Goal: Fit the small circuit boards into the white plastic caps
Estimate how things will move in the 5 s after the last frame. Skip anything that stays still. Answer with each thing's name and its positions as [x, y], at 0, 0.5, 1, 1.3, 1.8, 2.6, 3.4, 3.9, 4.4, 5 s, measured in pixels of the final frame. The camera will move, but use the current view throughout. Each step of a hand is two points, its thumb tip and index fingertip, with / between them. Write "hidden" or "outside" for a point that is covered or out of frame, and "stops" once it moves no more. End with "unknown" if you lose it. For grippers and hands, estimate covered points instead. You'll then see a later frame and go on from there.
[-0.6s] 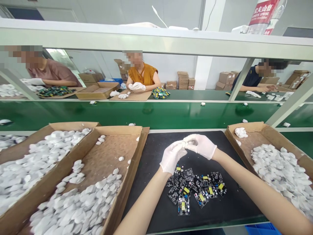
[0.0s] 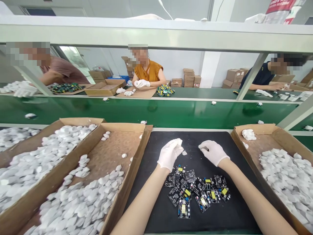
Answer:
small black circuit board: [180, 170] [180, 170] [184, 171] [186, 171] [189, 172] [197, 157] [203, 154] [197, 163] [192, 162] [196, 165]
white plastic cap: [201, 148] [202, 149] [196, 157] [196, 157] [205, 150] [202, 157] [202, 163] [202, 166] [201, 159] hidden
left hand: [180, 140]/[179, 140] [190, 154]/[189, 145] [194, 158]/[194, 154] [197, 160]/[197, 157] [190, 177]/[194, 172] [191, 160]/[196, 163] [193, 162]/[197, 145] [202, 174]/[203, 156] [200, 164]/[196, 154] [200, 163]/[204, 152]
right hand: [202, 149]/[199, 148] [200, 150]/[201, 148] [197, 155]/[199, 152] [198, 154]/[193, 152] [209, 148]/[207, 144] [204, 156]/[200, 147] [206, 153]/[202, 143] [202, 162]/[197, 143] [198, 163]/[190, 155] [200, 160]/[200, 166]

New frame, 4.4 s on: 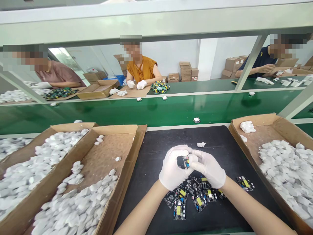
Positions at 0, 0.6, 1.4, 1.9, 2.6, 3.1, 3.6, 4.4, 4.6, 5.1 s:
small black circuit board: [184, 162] [188, 164] [189, 167] [189, 166] [190, 170] [189, 169] [188, 165] [184, 164] [185, 165] [187, 167]
white plastic cap: [193, 159] hidden hidden hidden [195, 173] [194, 170] [191, 165] [185, 162] [185, 164] [189, 165]
left hand: [193, 163]/[188, 153] [194, 162]/[196, 150] [195, 163]/[198, 152] [197, 164]/[199, 154] [201, 170]/[202, 158] [196, 165]/[197, 155] [197, 165]/[195, 151] [198, 175]/[194, 162] [200, 182]/[195, 161] [193, 170]/[198, 158]
right hand: [188, 163]/[182, 154] [191, 160]/[193, 165] [190, 162]/[183, 155] [192, 163]/[190, 168] [192, 169]/[196, 177] [195, 163]/[198, 170] [190, 161]/[191, 168] [192, 165]/[185, 165] [190, 167]/[185, 168] [192, 163]/[193, 169]

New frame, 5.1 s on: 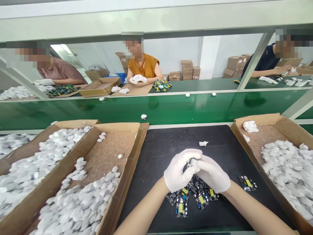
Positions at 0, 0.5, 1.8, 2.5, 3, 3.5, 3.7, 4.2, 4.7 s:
left hand: [196, 168]/[201, 157] [199, 167]/[201, 152] [203, 177]/[195, 155] [193, 177]/[199, 159] [204, 172]/[193, 144] [203, 172]/[198, 155] [202, 172]/[198, 153] [198, 165]/[195, 148] [202, 175]/[198, 152]
right hand: [196, 162]/[196, 168] [192, 162]/[185, 160] [199, 161]/[187, 165] [200, 164]/[185, 166] [195, 160]/[192, 162] [194, 161]/[189, 165] [194, 161]/[188, 164] [198, 154]/[192, 155] [190, 166]/[188, 165]

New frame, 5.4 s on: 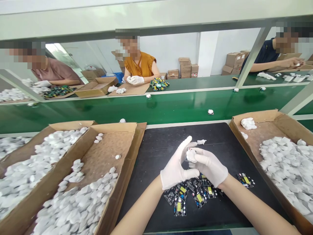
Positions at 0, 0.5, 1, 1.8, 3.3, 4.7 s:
small black circuit board: [190, 157] [189, 157] [189, 160] [190, 160] [192, 164] [190, 166]
white plastic cap: [191, 155] [190, 156] [190, 159] [191, 160] [194, 162] [192, 167]
left hand: [200, 174]/[193, 139] [197, 169]/[193, 143] [199, 175]/[194, 149] [197, 170]/[195, 151] [201, 171]/[200, 153] [203, 180]/[199, 155]
right hand: [192, 157]/[189, 156] [192, 164]/[191, 161] [190, 164]/[190, 166] [192, 164]/[192, 165] [188, 164]/[190, 163] [197, 162]/[190, 169]

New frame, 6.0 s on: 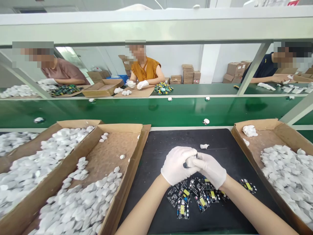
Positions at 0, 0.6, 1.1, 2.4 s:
small black circuit board: [190, 163] [192, 123] [199, 123] [199, 123]
white plastic cap: [191, 161] [191, 122] [199, 122] [199, 122]
left hand: [198, 165]/[197, 153] [178, 145]/[178, 140] [180, 147]/[184, 145] [181, 149]/[181, 144]
right hand: [190, 161]/[193, 163] [191, 121]/[194, 124] [201, 140]/[204, 139] [196, 144]/[194, 138]

